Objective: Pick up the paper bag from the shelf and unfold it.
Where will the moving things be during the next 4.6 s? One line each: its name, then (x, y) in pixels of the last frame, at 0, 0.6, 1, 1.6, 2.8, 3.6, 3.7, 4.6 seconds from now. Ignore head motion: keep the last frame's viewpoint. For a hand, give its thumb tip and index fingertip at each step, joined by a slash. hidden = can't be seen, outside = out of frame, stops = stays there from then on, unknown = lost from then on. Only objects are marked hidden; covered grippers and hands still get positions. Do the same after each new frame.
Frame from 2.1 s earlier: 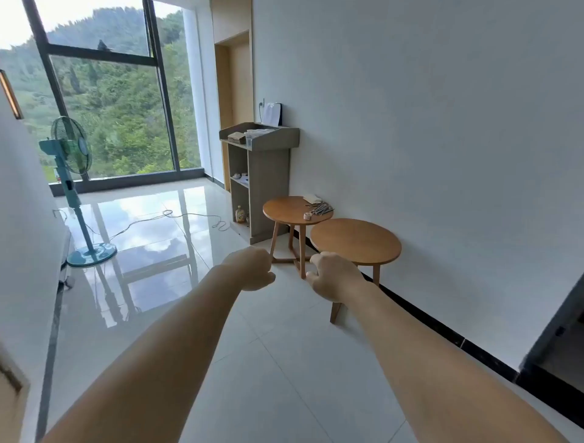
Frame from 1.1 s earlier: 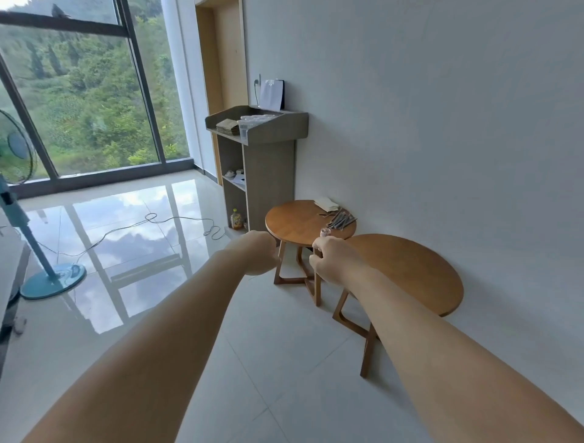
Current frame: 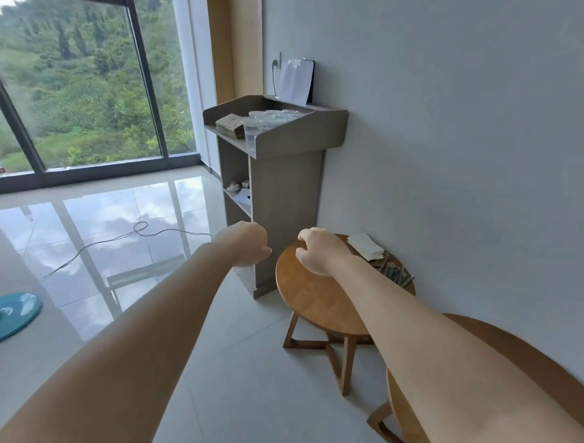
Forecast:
brown paper bag with handles: (232, 121) (232, 121) (232, 121) (232, 121) (236, 117) (225, 112) (223, 115) (196, 148)
left hand: (266, 244)/(256, 256) (215, 175)/(212, 181) (211, 152)/(209, 156) (216, 130)/(218, 128) (228, 119)/(232, 117) (220, 110)/(216, 108) (218, 108)/(213, 110) (189, 146)/(193, 145)
right hand: (302, 246)/(301, 238) (237, 170)/(239, 169) (222, 149)/(223, 150) (223, 129)/(225, 129) (237, 127)/(249, 119) (226, 122)/(225, 119) (226, 125)/(225, 121) (207, 139)/(212, 150)

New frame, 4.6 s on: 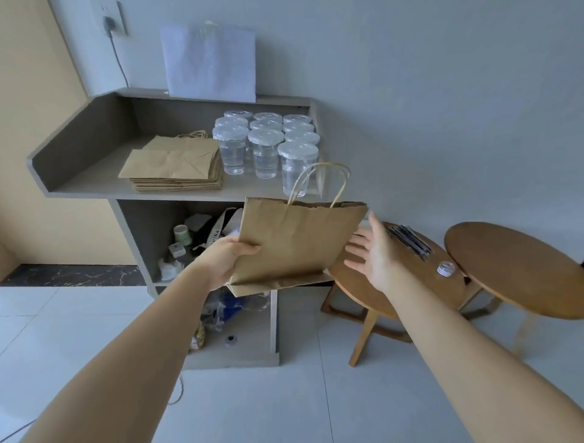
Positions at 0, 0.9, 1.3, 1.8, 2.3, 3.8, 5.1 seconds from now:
brown paper bag with handles: (294, 244) (349, 250) (343, 254) (333, 246) (334, 256) (358, 272) (380, 248)
left hand: (259, 250)/(265, 241) (303, 238)/(310, 235) (296, 247)/(293, 241) (327, 239)/(321, 252) (320, 256)/(327, 249) (331, 267)/(323, 256) (364, 228)/(357, 225)
right hand: (365, 214)/(345, 228) (380, 236)/(385, 242) (397, 254)/(395, 253) (371, 249)/(370, 248) (343, 258)/(349, 235) (407, 265)/(411, 272) (390, 225)/(399, 224)

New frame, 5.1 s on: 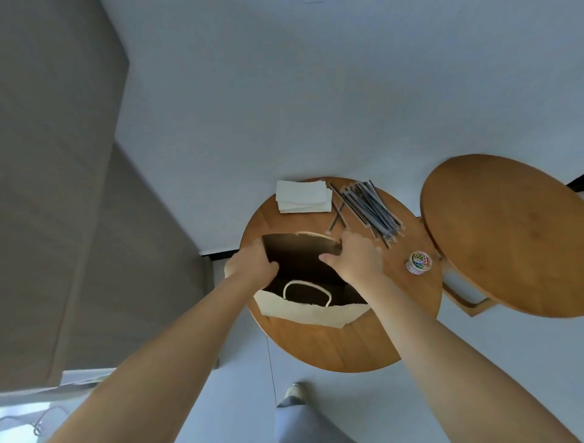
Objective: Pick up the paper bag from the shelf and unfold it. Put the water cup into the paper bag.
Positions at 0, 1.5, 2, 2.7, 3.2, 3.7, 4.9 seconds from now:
brown paper bag with handles: (306, 281) outside outside (308, 305) (315, 286) (327, 286) (325, 283)
clear lidded water cup: hidden outside hidden (390, 337) (367, 265) (383, 256) (326, 273)
left hand: (271, 258)/(260, 248) outside unknown
right hand: (318, 251)/(338, 239) outside unknown

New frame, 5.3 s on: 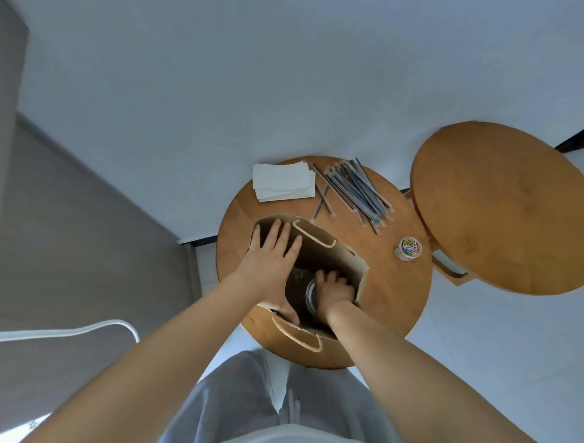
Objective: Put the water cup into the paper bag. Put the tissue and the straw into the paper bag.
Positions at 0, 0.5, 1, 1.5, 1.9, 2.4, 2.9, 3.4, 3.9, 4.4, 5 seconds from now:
brown paper bag with handles: (306, 279) (292, 289) (301, 291) stops
white tissue: (284, 180) (284, 180) (284, 180) (284, 180) (284, 178) (283, 176) (281, 173) (284, 187) (285, 197) (307, 167) (388, 183)
wrapped black straw: (324, 199) (324, 199) (324, 199) (324, 199) (324, 199) (324, 199) (324, 199) (318, 189) (322, 190) (309, 174) (371, 197)
left hand: (302, 314)/(303, 229) (287, 228)/(297, 222) (282, 179)/(289, 178) (268, 184)/(263, 179) (266, 185)/(259, 184) (267, 185)/(268, 186) (272, 183)/(279, 176) (287, 182)/(285, 180) (285, 188)/(288, 184) (309, 162)/(316, 159) (386, 200)/(401, 191)
right hand: (318, 310)/(320, 266) (312, 266)/(313, 257) (330, 184)/(335, 197) (306, 191)/(309, 199) (278, 187)/(276, 182) (268, 189)/(269, 184) (276, 184)/(275, 186) (319, 187)/(317, 187) (324, 200)/(324, 203) (303, 188)/(313, 192) (379, 182)/(375, 171)

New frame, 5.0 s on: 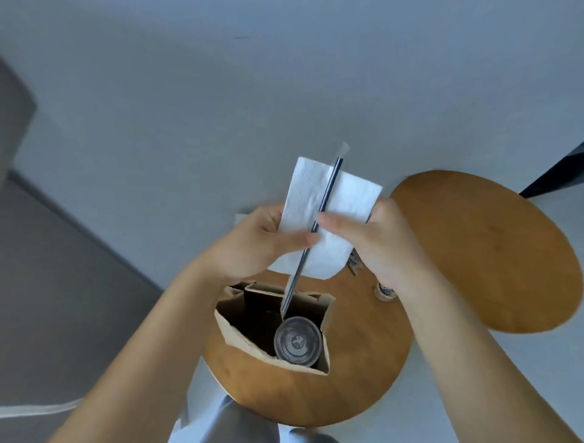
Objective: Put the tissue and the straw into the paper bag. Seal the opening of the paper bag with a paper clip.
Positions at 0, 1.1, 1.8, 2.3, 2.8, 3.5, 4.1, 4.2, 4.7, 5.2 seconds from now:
brown paper bag with handles: (274, 327) (281, 315) (283, 325) (285, 331) (287, 339) (290, 331) (300, 310) stops
white tissue: (324, 217) (254, 312) (248, 327) hidden hidden hidden hidden hidden hidden hidden
wrapped black straw: (313, 231) (262, 312) (246, 328) hidden hidden hidden hidden hidden hidden hidden
left hand: (322, 232)/(336, 224) (247, 348)/(245, 268) (223, 327)/(213, 255) (245, 336)/(246, 277) (257, 333)/(263, 311) (267, 298)/(259, 312) (290, 293)/(296, 286) (288, 289)/(295, 285) (284, 288)/(281, 295) (283, 286)/(279, 292)
right hand: (315, 217)/(313, 207) (255, 311)/(257, 301) (325, 328)/(318, 318) (301, 360)/(321, 285) (320, 351)/(331, 286) (322, 312)/(333, 316) (337, 322)/(337, 319) (336, 323)/(333, 307) (328, 322)/(327, 316) (331, 303)/(320, 283)

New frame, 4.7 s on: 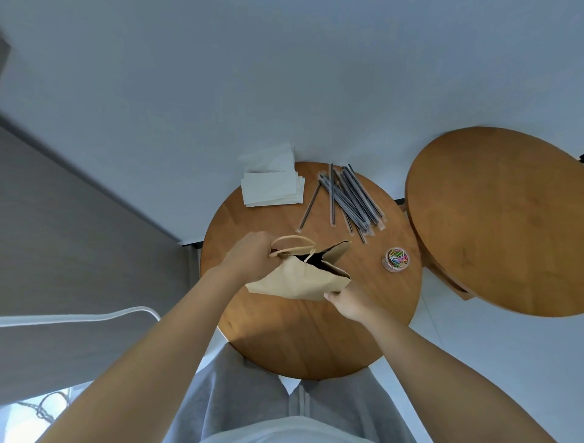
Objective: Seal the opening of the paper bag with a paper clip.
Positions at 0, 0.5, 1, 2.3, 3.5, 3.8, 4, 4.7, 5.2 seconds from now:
brown paper bag with handles: (299, 274) (296, 275) (299, 269) (277, 270) (300, 274) (305, 280) (293, 282) (288, 283) (288, 284)
small paper clip: hidden hidden hidden (391, 259) (319, 278) (292, 315) (294, 277) (288, 269) (286, 270)
left hand: (279, 256)/(275, 263) (278, 254)/(273, 260) (296, 250)/(294, 248) (383, 260)/(384, 266) (283, 298)/(261, 226) (290, 278)/(291, 239) (285, 266)/(277, 275) (286, 264)/(279, 268) (286, 264)/(284, 265)
right hand: (325, 290)/(326, 283) (328, 273)/(320, 252) (331, 249)/(339, 243) (396, 256)/(394, 253) (320, 275)/(316, 274) (298, 313)/(292, 317) (300, 275)/(293, 275) (292, 257)/(285, 252) (290, 267)/(286, 266)

